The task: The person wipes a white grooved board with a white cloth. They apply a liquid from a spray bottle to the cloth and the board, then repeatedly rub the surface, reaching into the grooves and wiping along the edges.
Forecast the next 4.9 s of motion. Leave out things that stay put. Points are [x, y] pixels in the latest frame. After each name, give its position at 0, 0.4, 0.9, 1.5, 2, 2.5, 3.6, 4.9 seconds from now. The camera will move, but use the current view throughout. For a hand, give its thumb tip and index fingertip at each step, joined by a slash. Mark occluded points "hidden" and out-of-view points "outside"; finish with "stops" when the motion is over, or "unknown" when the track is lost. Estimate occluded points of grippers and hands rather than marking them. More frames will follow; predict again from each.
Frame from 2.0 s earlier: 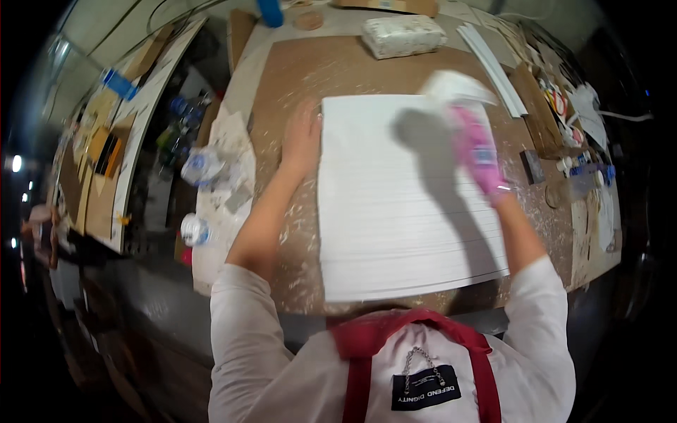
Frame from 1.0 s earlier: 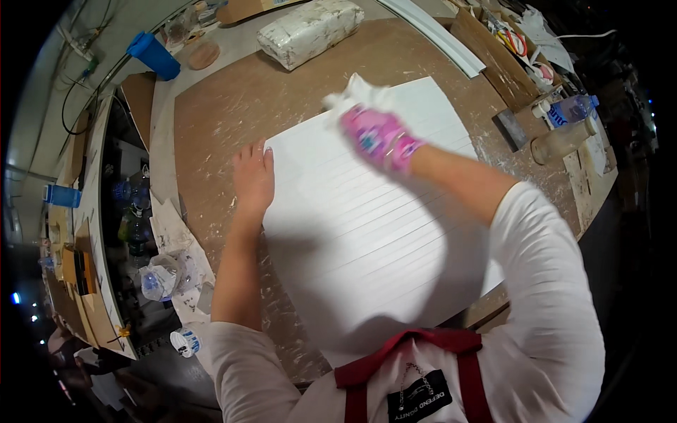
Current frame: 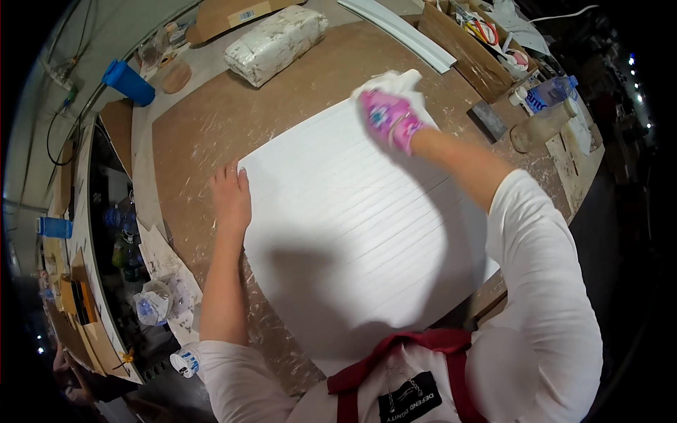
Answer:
white cloth: [394, 91] [407, 86] [398, 93] [398, 85] [394, 92] [369, 94] [297, 118] [355, 96]
left hand: [243, 172]/[236, 160] [241, 173]/[235, 161] [244, 169]/[238, 158] [243, 172]/[237, 161] [242, 172]/[235, 160] [244, 171]/[238, 160] [215, 175]/[211, 163] [211, 179]/[212, 168]
right hand: [381, 106]/[384, 100] [402, 95]/[401, 92] [383, 126]/[382, 113] [401, 92]/[405, 96] [397, 95]/[401, 94] [340, 124]/[335, 123] [298, 150]/[291, 147] [337, 119]/[339, 119]

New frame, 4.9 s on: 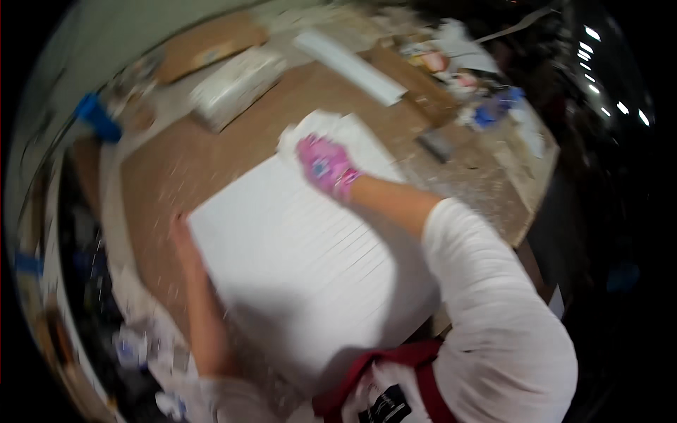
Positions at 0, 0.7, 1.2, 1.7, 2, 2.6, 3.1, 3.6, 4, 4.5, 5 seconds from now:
white cloth: [312, 135] [231, 211] [293, 167] [360, 130] [373, 130] [375, 114] [367, 128] [381, 140] stops
left hand: [180, 220]/[180, 209] [168, 220]/[183, 201] [218, 192]/[210, 182] [240, 189]/[228, 186] [240, 189]/[228, 186] [239, 187]/[227, 185] [238, 189]/[227, 188] [280, 162]/[264, 153] [346, 129]/[333, 126] [345, 128]/[329, 125] [348, 135]/[335, 124]
right hand: [297, 159]/[299, 158] [249, 243]/[246, 240] [305, 195]/[305, 191] [357, 132]/[361, 136] [380, 120]/[369, 121] [376, 112]/[378, 111] [358, 119]/[356, 124] [373, 139]/[373, 138] [374, 143]/[373, 146] stops

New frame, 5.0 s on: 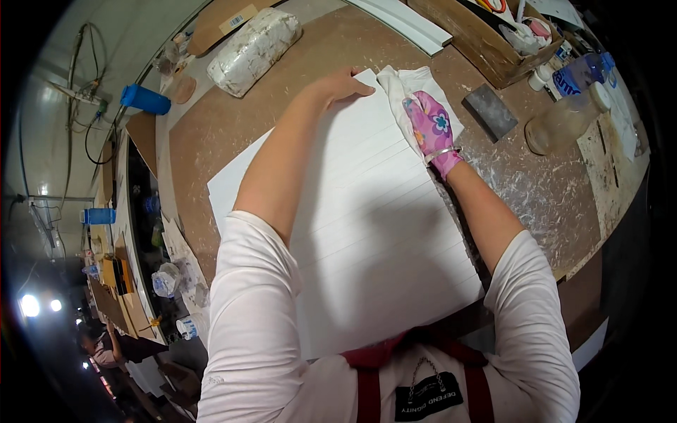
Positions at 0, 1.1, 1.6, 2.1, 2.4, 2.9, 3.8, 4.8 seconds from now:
white cloth: [416, 99] [416, 98] [340, 97] [252, 220] [327, 116] [391, 141] [395, 194] [324, 245]
left hand: [375, 91]/[365, 77] [384, 93]/[364, 70] [236, 167]/[226, 157] [215, 166]/[223, 156] [226, 174]/[227, 162] [229, 222]/[218, 208] [285, 251]/[281, 246] [309, 346]/[270, 317]
right hand: [408, 101]/[410, 105] [411, 101]/[413, 103] [334, 114]/[330, 103] [261, 244]/[269, 241] [319, 138]/[322, 136] [366, 165]/[360, 172] [383, 218]/[386, 208] [341, 268]/[334, 256]

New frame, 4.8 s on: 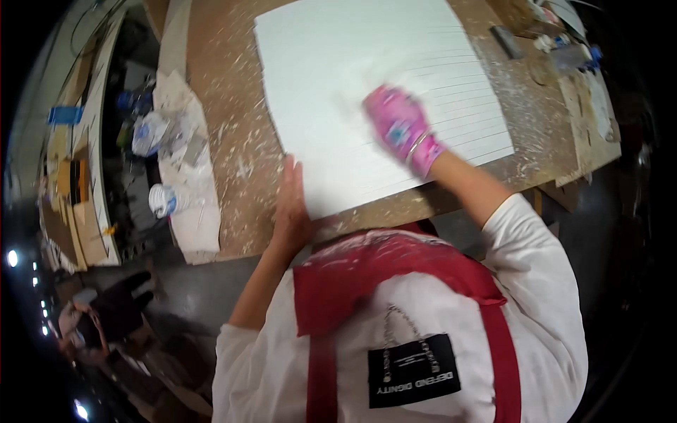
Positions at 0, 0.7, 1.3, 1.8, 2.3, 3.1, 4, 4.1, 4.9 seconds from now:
white cloth: [379, 87] [348, 150] [284, 164] [403, 109] [403, 103] [376, 121] [375, 121] [375, 124] [362, 128]
left hand: [332, 215]/[298, 165] [340, 206]/[301, 172] [335, 211]/[312, 180] [318, 184]/[307, 181] [326, 176]/[324, 184] [328, 175]/[323, 174] [333, 179]/[323, 180] [335, 179]/[322, 179] [294, 185]/[298, 195]
right hand: [391, 113]/[386, 101] [352, 178]/[354, 169] [309, 173]/[296, 165] [415, 138]/[416, 117] [421, 129]/[422, 107] [386, 144]/[386, 110] [390, 145]/[388, 121] [390, 146]/[389, 124] [385, 149]/[381, 132]

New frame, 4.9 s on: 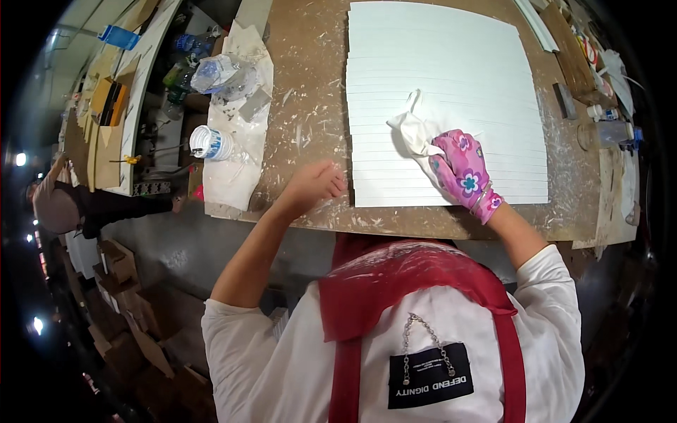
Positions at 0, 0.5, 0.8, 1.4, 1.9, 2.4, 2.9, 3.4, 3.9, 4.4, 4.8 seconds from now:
white cloth: [421, 135] [407, 144] [455, 132] [402, 113] [335, 112] [337, 78] [423, 81] [487, 155] [513, 176] [535, 193] [543, 209]
left hand: [340, 170]/[340, 181] [349, 179]/[343, 185] [356, 208]/[345, 168] [385, 198]/[347, 156] [331, 173]/[312, 151] [317, 93]/[331, 86] [368, 75]/[367, 62] [509, 205]/[532, 173] [502, 139]/[505, 124] [510, 153]/[517, 140] [533, 113]/[538, 100]
right hand: [436, 161]/[437, 145] [430, 172]/[427, 149] [479, 154]/[468, 142] [437, 125]/[422, 112] [365, 129]/[352, 112] [351, 96]/[346, 91] [486, 99]/[467, 92] [521, 172]/[522, 130] [531, 172]/[526, 146] [556, 195]/[550, 173] [558, 221]/[562, 202]

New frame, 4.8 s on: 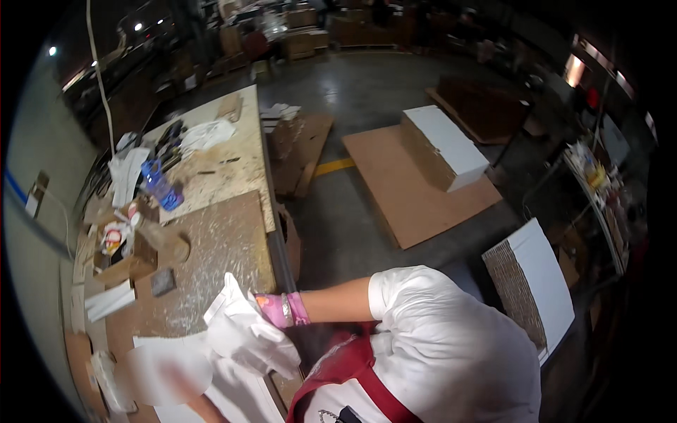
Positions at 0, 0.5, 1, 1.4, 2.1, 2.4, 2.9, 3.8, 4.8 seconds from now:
white cloth: [245, 330] [239, 356] [257, 318] [256, 319] [233, 267] [157, 172] [134, 226] [215, 266] [235, 264]
clear bottle with white cap: [164, 239] [164, 239] [164, 239] [164, 239] [164, 239] [164, 239] [167, 245] [193, 287] [184, 293]
left hand: [183, 370]/[173, 357] [209, 352]/[208, 346] [223, 339]/[224, 325] [223, 325]/[226, 319] [203, 299]/[195, 295] [166, 279]/[150, 276] [168, 258]/[156, 251] [194, 312]/[187, 280] [195, 309]/[189, 278]
right hand: [242, 327]/[226, 325] [269, 303]/[252, 274] [243, 336]/[237, 330] [261, 315]/[260, 304] [237, 247]/[227, 256] [175, 203]/[166, 201] [139, 238]/[130, 223] [221, 253]/[213, 260] [232, 245]/[223, 261]

